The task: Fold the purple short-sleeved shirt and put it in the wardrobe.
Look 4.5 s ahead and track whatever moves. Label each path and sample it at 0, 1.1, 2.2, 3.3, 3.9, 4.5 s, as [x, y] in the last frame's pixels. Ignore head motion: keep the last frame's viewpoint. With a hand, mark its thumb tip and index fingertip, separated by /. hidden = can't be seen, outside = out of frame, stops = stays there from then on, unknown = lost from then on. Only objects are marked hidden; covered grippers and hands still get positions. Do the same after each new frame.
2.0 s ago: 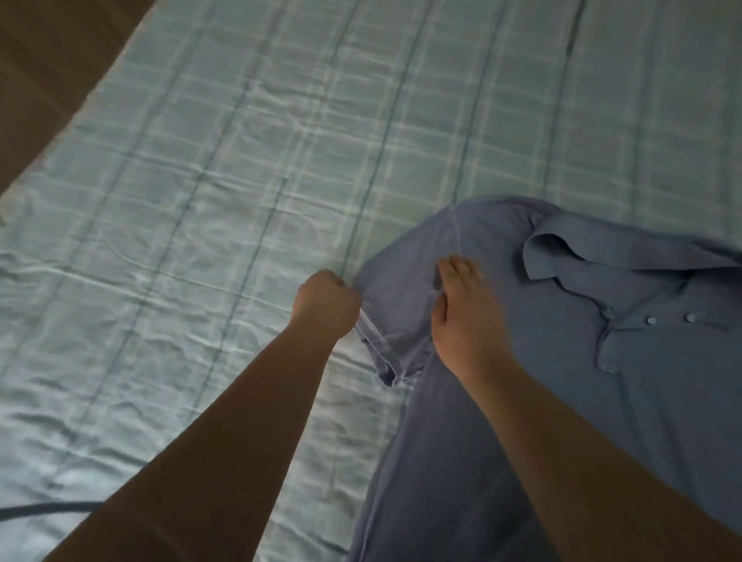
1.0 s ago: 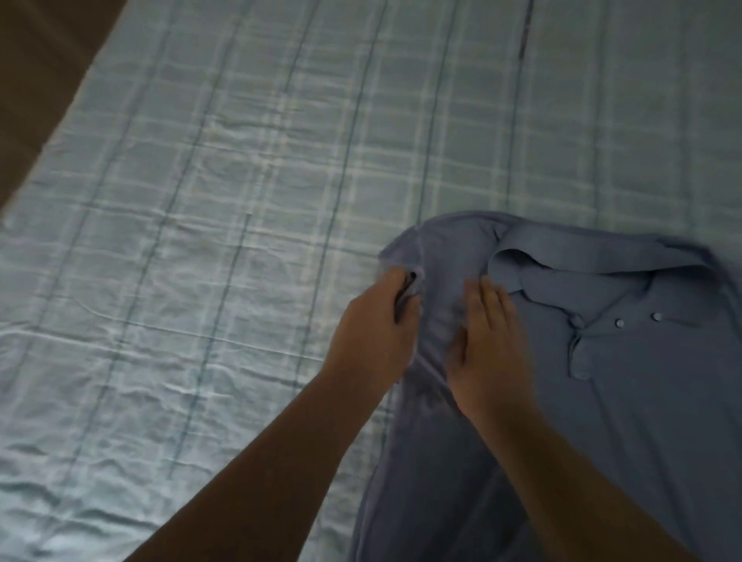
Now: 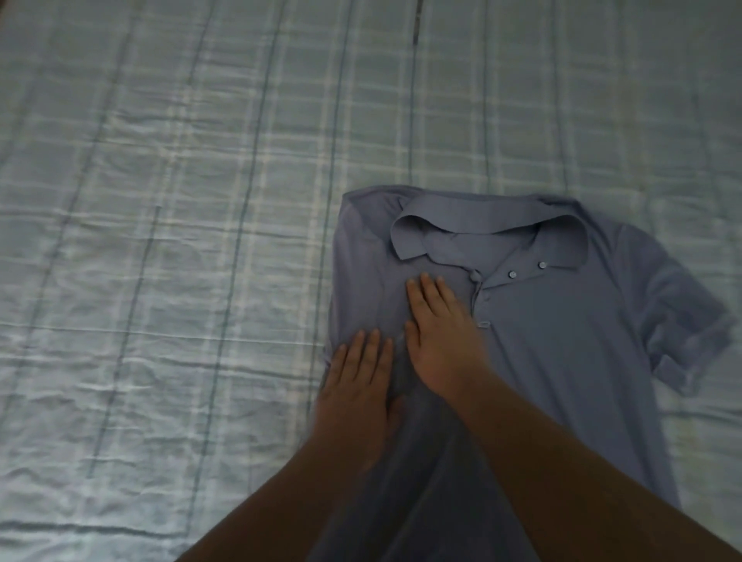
purple short-sleeved polo shirt: [504, 388] [538, 391] [513, 422] [491, 482] outside outside
left hand: [396, 395]/[383, 346] [698, 407]/[690, 373] [580, 388]/[579, 383] outside outside outside
right hand: [412, 319]/[415, 284] [739, 308]/[736, 310] [597, 276]/[585, 268] outside outside outside

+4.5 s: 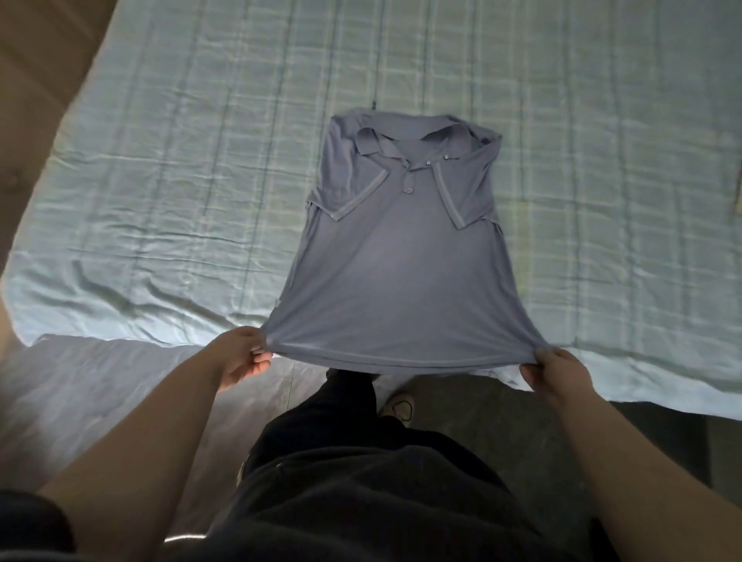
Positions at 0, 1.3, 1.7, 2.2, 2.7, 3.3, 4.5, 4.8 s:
purple short-sleeved polo shirt: [406, 249] [410, 168] [409, 163] [409, 174] [412, 173] [407, 167] [449, 170] [443, 179]
left hand: [267, 345]/[272, 344] [316, 110]/[317, 109] [384, 125]/[382, 110] [387, 144]/[386, 126] [368, 192]/[366, 171] [455, 157]/[457, 141] [497, 135]/[519, 143] [489, 144]/[507, 150]
right hand: [535, 354]/[533, 353] [510, 126]/[507, 131] [436, 117]/[439, 113] [427, 144]/[433, 127] [446, 191]/[454, 173] [484, 164]/[487, 149] [494, 208]/[503, 217] [486, 220]/[501, 220]

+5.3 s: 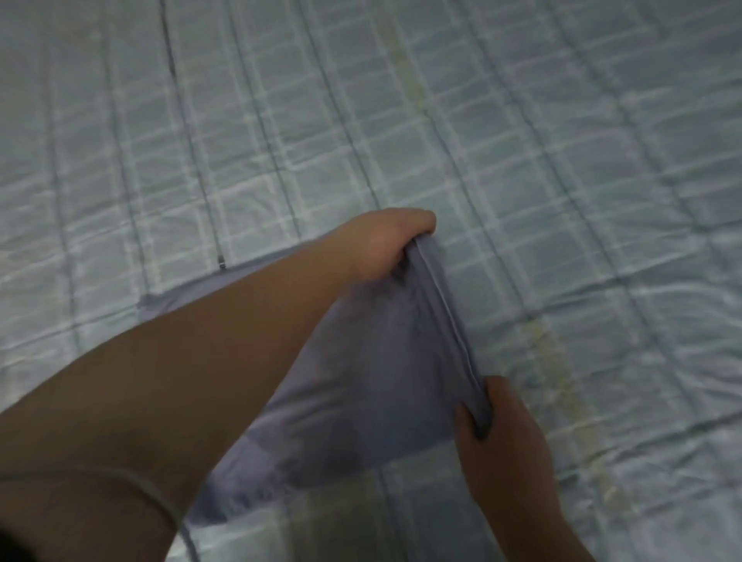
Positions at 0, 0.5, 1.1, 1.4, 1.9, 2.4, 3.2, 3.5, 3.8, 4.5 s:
purple short-sleeved polo shirt: [342, 371] [212, 386] [197, 395] [190, 400] [227, 384] [222, 405] [201, 439] [231, 400] [218, 406] [230, 402]
left hand: [419, 250]/[418, 248] [173, 294]/[184, 284] [91, 356]/[141, 336] [135, 428]/[154, 390] [239, 505]/[224, 444] [187, 538]/[209, 475] [126, 459]/[118, 465] [151, 371]/[138, 366] [151, 406]/[134, 379] [154, 418]/[128, 401]
right hand: [453, 409]/[473, 403] [189, 512]/[193, 471] [132, 538]/[150, 513] [232, 468]/[250, 426] [301, 491]/[289, 429] [331, 489]/[308, 448] [294, 379]/[285, 387] [291, 323]/[297, 331] [278, 360]/[276, 327] [299, 371]/[307, 344]

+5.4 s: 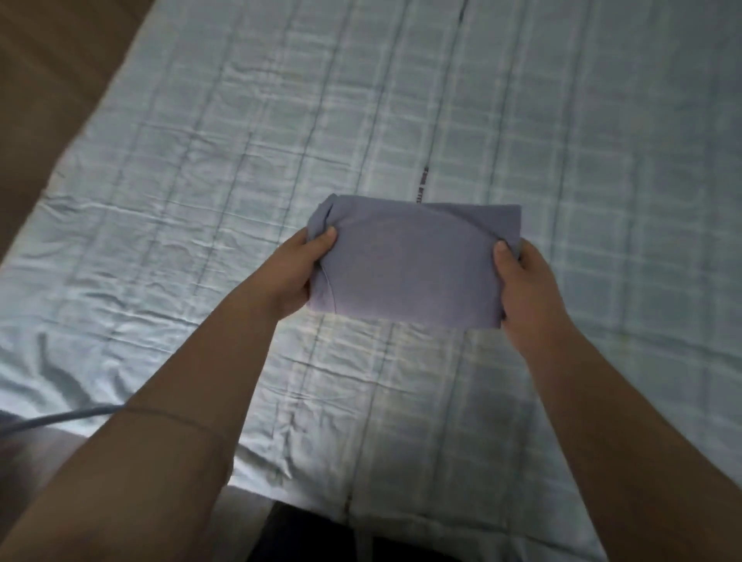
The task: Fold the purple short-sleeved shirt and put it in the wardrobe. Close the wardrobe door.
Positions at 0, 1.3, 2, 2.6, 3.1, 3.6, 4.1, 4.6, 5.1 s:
purple short-sleeved polo shirt: [414, 262] hidden hidden outside outside outside outside stops

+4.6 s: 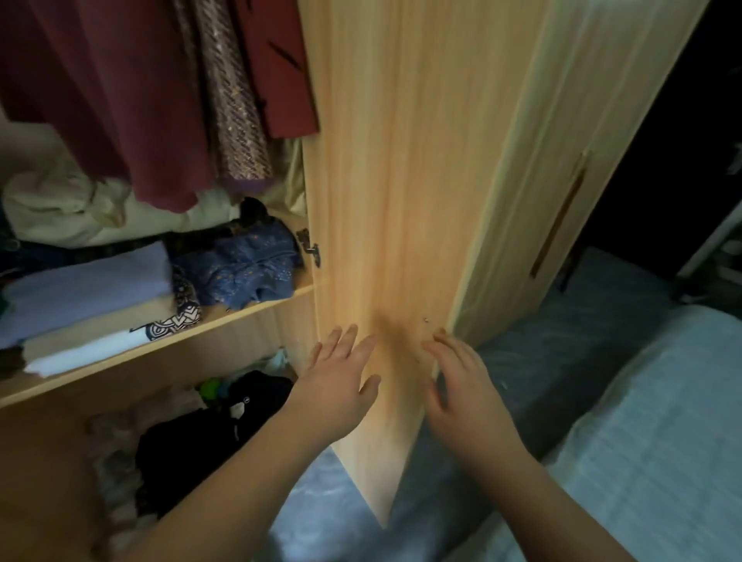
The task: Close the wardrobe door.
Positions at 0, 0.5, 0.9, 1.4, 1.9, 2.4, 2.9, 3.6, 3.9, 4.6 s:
wooden wardrobe door: [412, 209] [396, 208] [343, 207] [212, 198] [184, 183] [163, 323] [163, 323] [163, 323] [163, 323] [194, 144]
left hand: [376, 369]/[374, 329] [362, 366]/[356, 322] [215, 400]/[209, 356] [35, 371]/[29, 332] [17, 384]/[2, 344] outside unknown
right hand: [427, 383]/[422, 345] [447, 311]/[438, 327] [277, 388]/[290, 346] [97, 364]/[119, 286] [137, 342]/[110, 285] [53, 423]/[32, 378] outside outside [66, 391]/[35, 336] [99, 276]/[57, 234]

